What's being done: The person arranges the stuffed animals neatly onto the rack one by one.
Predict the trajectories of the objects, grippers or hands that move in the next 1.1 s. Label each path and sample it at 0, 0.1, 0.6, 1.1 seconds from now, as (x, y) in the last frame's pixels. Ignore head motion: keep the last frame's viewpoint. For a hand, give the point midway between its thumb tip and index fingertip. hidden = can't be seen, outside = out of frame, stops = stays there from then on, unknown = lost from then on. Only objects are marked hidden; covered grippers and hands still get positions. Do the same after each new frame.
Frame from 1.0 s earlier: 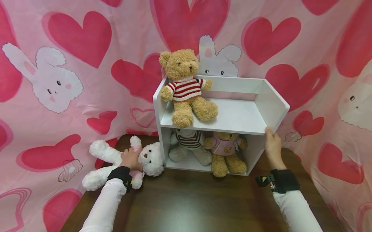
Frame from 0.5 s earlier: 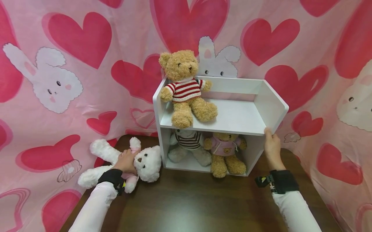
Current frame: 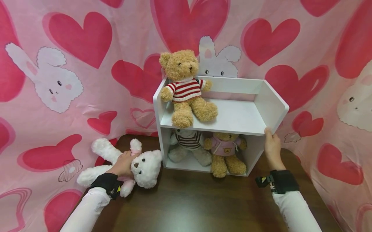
white teddy bear in pink shirt: (126, 166) (126, 167) (128, 169) (133, 172)
left hand: (138, 167) (139, 168) (139, 169) (146, 171)

